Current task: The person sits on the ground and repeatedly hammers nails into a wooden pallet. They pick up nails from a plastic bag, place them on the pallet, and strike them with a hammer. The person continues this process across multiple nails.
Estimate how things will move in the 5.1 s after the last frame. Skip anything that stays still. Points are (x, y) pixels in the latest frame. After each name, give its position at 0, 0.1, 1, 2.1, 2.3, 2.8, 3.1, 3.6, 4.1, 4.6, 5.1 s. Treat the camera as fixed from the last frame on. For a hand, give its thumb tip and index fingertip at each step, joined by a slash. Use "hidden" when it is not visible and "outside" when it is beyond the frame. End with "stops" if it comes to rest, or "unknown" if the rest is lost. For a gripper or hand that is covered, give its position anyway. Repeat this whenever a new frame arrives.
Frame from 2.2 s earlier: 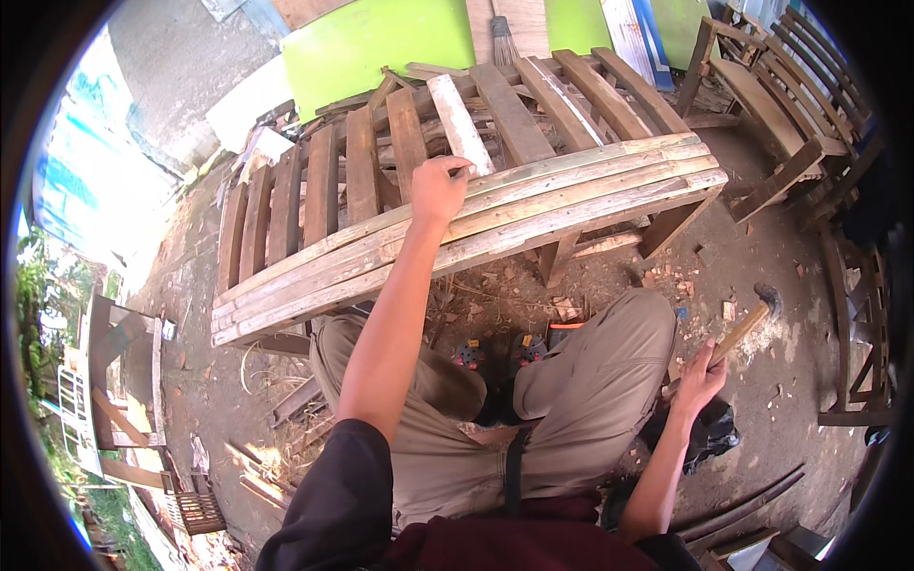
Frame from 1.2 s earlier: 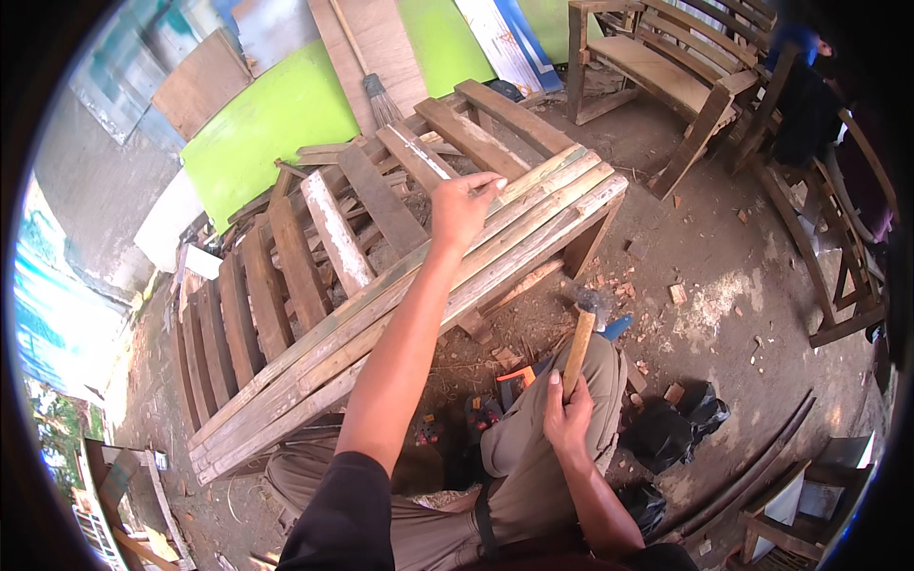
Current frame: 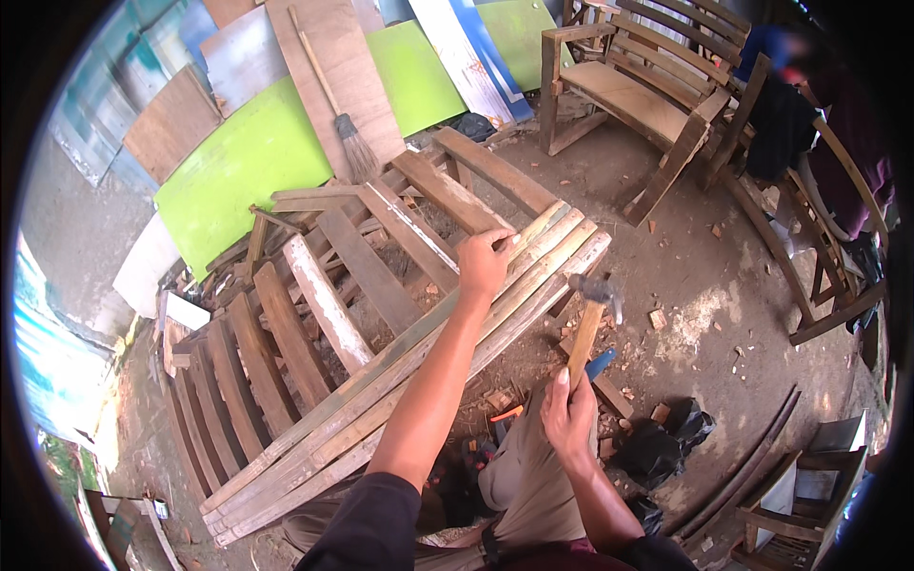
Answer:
claw hammer with wooden handle: (586, 333) (584, 296) (536, 258) (545, 247) (541, 255) (549, 247) (544, 254) (548, 253) (542, 259) (547, 251) (612, 449)
left hand: (513, 239)/(510, 234) (515, 240)/(512, 236) (516, 244)/(514, 238) (520, 263)/(521, 250) (519, 265)/(521, 250) (517, 289)/(495, 254) stops
right hand: (558, 373)/(554, 384) (562, 333)/(563, 347) (547, 295)/(564, 303) (552, 287)/(569, 294) (553, 285)/(569, 292) (556, 283)/(571, 296) (553, 284)/(569, 295) (555, 280)/(571, 293) (556, 278)/(568, 286) (553, 279)/(568, 292) (598, 457)/(600, 468)

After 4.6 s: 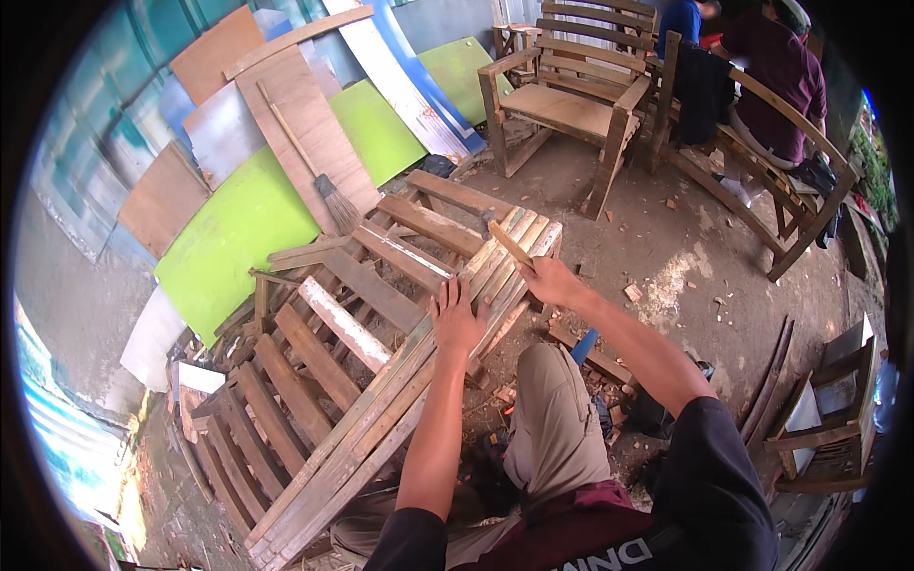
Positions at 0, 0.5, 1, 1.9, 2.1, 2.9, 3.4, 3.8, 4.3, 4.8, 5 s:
claw hammer with wooden handle: (510, 244) (620, 411) (629, 426) (629, 426) (629, 426) (617, 445) (617, 408) (614, 354) (431, 422) (364, 438) (310, 433)
small metal nail: hidden hidden hidden hidden hidden hidden hidden (527, 415) (329, 515) (296, 486) (282, 499)
left hand: (485, 299)/(462, 277) (590, 390)/(586, 380) (607, 414)/(604, 413) (612, 413)/(608, 412) (616, 415)/(612, 413) (622, 409)/(621, 404) (614, 406)/(615, 397) (526, 423)/(522, 412) (330, 519)/(328, 514) (296, 488)/(290, 486) (283, 500)/(280, 499)
right hand: (521, 267)/(536, 276) (610, 424)/(615, 434) (596, 441)/(602, 438) (587, 438)/(590, 440) (595, 444)/(598, 447) (618, 424)/(632, 424) (615, 425)/(628, 428) (610, 377)/(609, 358) (442, 447)/(426, 428) (366, 465)/(365, 443) (318, 455)/(317, 439)

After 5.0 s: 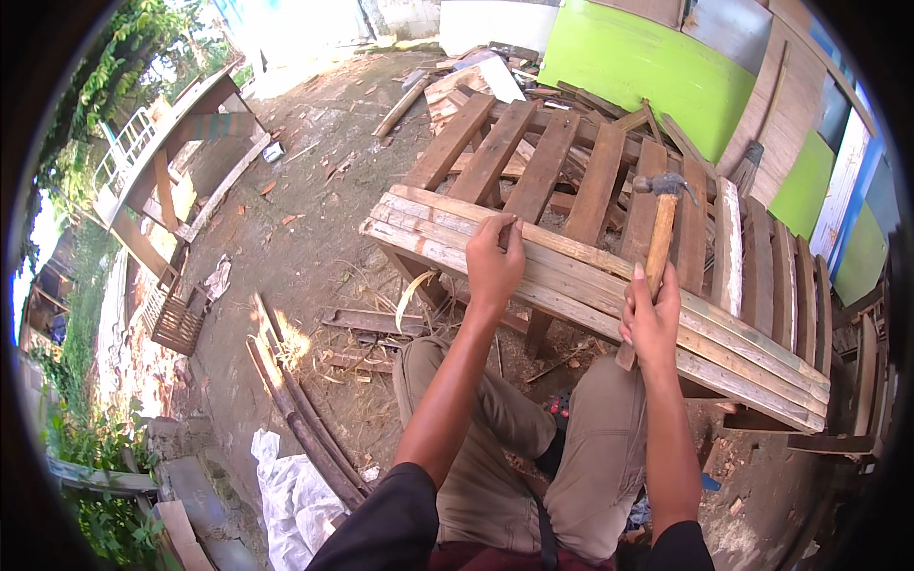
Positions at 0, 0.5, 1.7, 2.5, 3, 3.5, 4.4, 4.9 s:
claw hammer with wooden handle: (658, 250) (657, 234) (723, 286) (719, 281) (699, 275) (615, 245) (619, 248) (613, 266)
small metal nail: (518, 223) (512, 208) (582, 239) (570, 239) (575, 237) (573, 236) (573, 241) hidden
left hand: (519, 224)/(515, 219) (512, 209)/(506, 206) (581, 240)/(573, 230) (571, 235)/(563, 230) (575, 235)/(569, 229) (576, 236)/(571, 227) (574, 241)/(571, 232) (579, 257)/(576, 235)
right hand: (637, 268)/(641, 257) (640, 238)/(640, 246) (718, 294)/(709, 288) (713, 290)/(705, 280) (691, 287)/(684, 285) (615, 282)/(616, 268) (617, 282)/(619, 282) (627, 297)/(620, 292)

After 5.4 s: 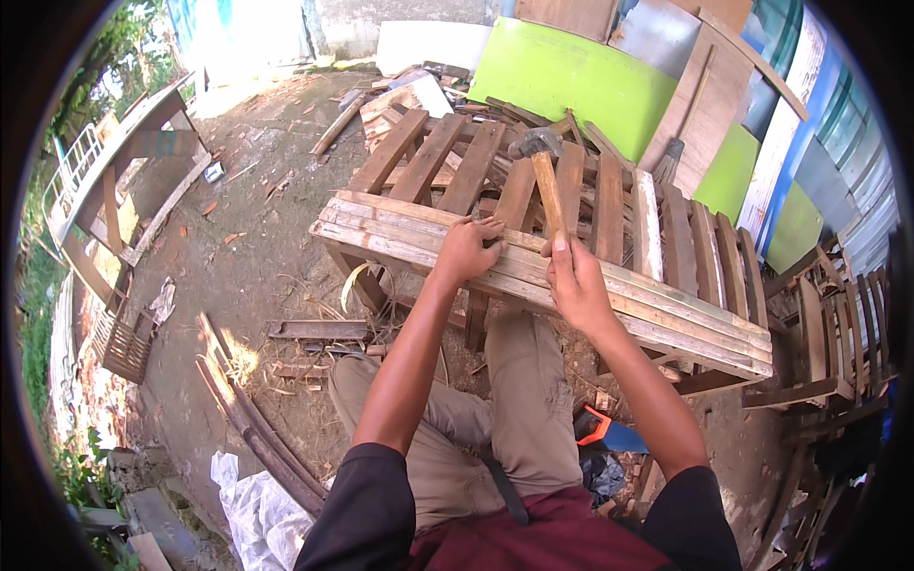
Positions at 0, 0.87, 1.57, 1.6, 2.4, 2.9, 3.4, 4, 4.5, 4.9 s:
claw hammer with wooden handle: (551, 203) (550, 222) (549, 232) (552, 231) (526, 247) (553, 220) (538, 244) (558, 235) (530, 235) (542, 222)
left hand: (503, 246)/(502, 229) (497, 243)/(500, 227) (517, 260)/(496, 224) (519, 261)/(495, 223) (522, 257)/(487, 215) (477, 225)/(465, 203) (480, 225)/(468, 205) (480, 227)/(467, 207) (471, 227)/(459, 209) (467, 227)/(458, 209)
right hand: (554, 243)/(547, 266) (557, 257)/(547, 279) (557, 269)/(542, 284) (557, 269)/(543, 282) (546, 264)/(542, 290) (563, 251)/(538, 277) (551, 271)/(548, 292) (558, 274)/(555, 286) (545, 279)/(536, 315) (554, 276)/(540, 295)

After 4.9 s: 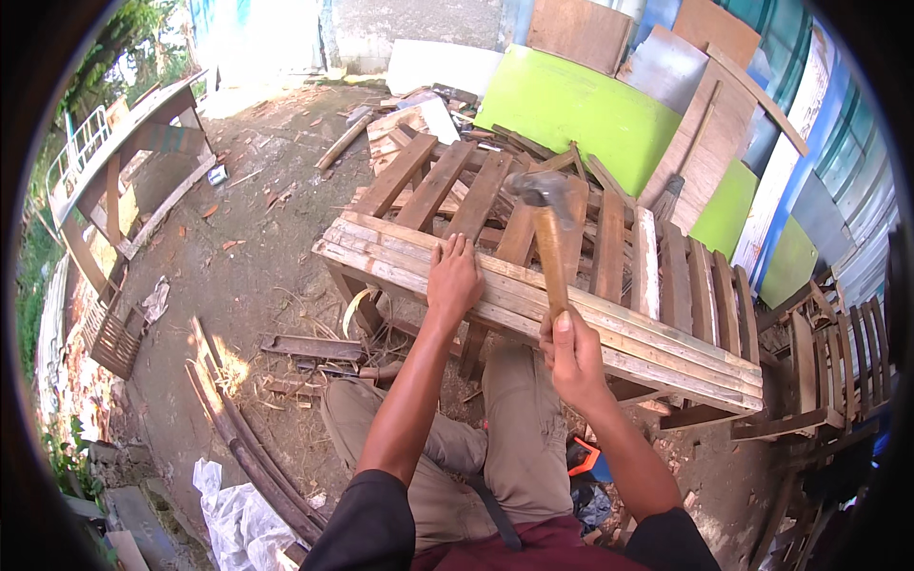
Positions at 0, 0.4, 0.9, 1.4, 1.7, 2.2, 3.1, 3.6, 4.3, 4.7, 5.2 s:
claw hammer with wooden handle: (551, 260) (616, 274) (556, 276) (640, 307) (649, 481) (595, 552) (604, 547) stops
left hand: (475, 257)/(466, 239) (484, 256)/(476, 239) (475, 254)/(467, 236) (476, 275)/(465, 250) (598, 449)/(608, 434) (632, 526)/(635, 514) (586, 511)/(581, 501) (586, 510)/(583, 500) (592, 517)/(593, 508) (593, 519)/(594, 510) (589, 514)/(588, 504)
right hand: (563, 316)/(546, 333) (593, 313)/(571, 337) (557, 318)/(548, 338) (624, 347)/(609, 366) (611, 497)/(605, 502) (559, 551)/(553, 559) (547, 514)/(549, 520) (553, 517)/(552, 520) (560, 530)/(558, 534) (550, 536)/(545, 537) (554, 520)/(559, 514)

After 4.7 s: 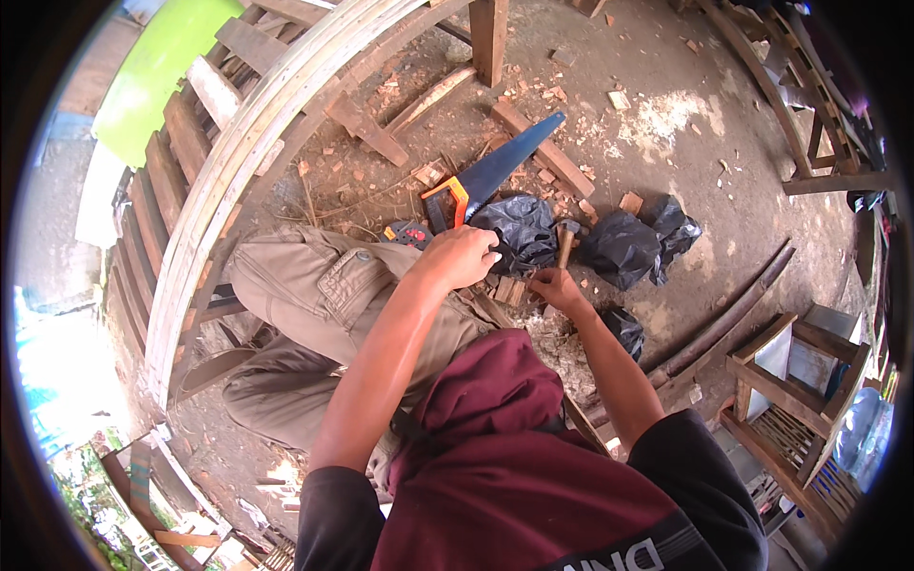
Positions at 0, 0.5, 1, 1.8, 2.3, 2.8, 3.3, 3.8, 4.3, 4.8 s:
claw hammer with wooden handle: (564, 253) (564, 253) (564, 253) (564, 253) (564, 253) (564, 253) (564, 253) (564, 253) (565, 249) (519, 163)
small metal nail: hidden hidden hidden hidden hidden hidden (531, 243) (529, 262) (503, 231) (300, 192)
left hand: (497, 256)/(492, 244) (488, 257)/(479, 246) (492, 255)/(484, 243) (486, 257)/(476, 248) (486, 256)/(476, 246) (490, 255)/(481, 244) (518, 258)/(526, 243) (521, 270)/(516, 261) (502, 239)/(503, 229) (291, 202)/(292, 187)
right hand: (528, 284)/(530, 287) (527, 259)/(525, 248) (532, 256)/(530, 238) (523, 258)/(523, 249) (527, 259)/(529, 246) (538, 257)/(545, 251) (529, 246)/(539, 247) (536, 256)/(537, 259) (557, 256)/(569, 263) (512, 182)/(503, 184)

